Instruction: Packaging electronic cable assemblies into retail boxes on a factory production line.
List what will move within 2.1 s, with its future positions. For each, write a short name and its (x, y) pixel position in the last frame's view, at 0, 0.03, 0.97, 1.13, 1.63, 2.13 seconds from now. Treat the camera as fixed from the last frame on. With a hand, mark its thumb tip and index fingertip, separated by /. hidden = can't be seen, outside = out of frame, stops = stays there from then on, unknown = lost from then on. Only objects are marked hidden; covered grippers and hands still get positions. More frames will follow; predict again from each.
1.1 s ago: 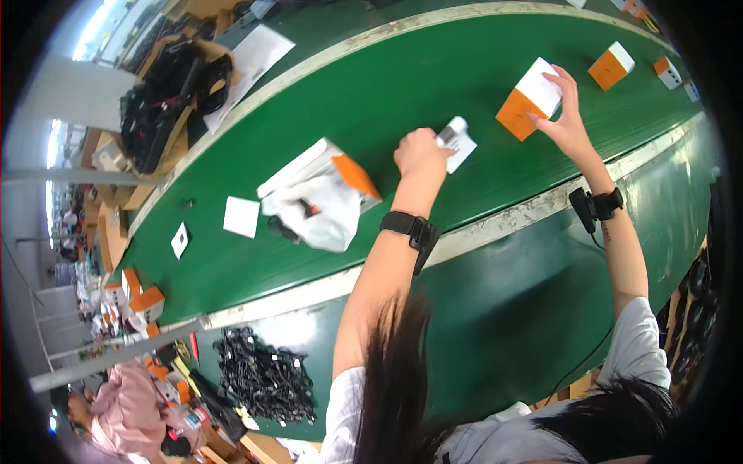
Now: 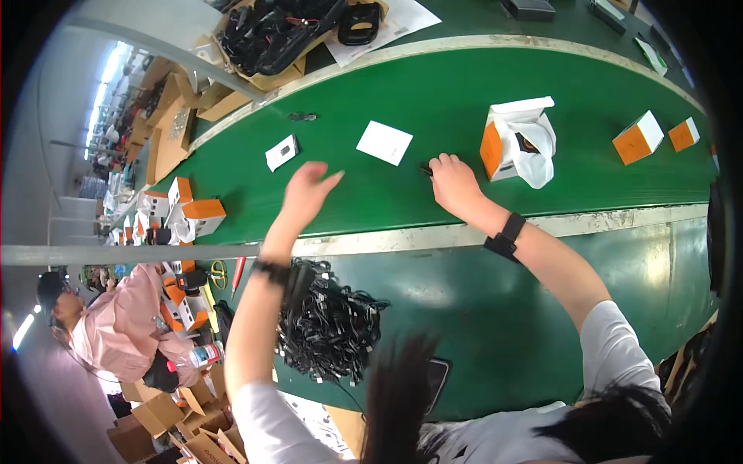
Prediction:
open orange and white box with white wrapping: (517, 142) (517, 142) (517, 142) (517, 142) (558, 130) (570, 141)
small coiled black cable: (427, 171) (416, 172) (526, 206) (596, 144) (578, 157) (579, 119)
white square leaflet: (384, 143) (384, 143) (292, 151) (293, 152) (255, 309) (247, 430)
left hand: (337, 175)/(324, 169) (346, 165)/(325, 158) (296, 157)/(277, 162) (284, 155)/(274, 156) (257, 332)/(253, 313) (245, 416)/(252, 415)
right hand: (440, 180)/(437, 172) (438, 180)/(435, 173) (523, 223)/(519, 201) (587, 172)/(588, 142) (573, 165)/(572, 147) (581, 128)/(579, 124)

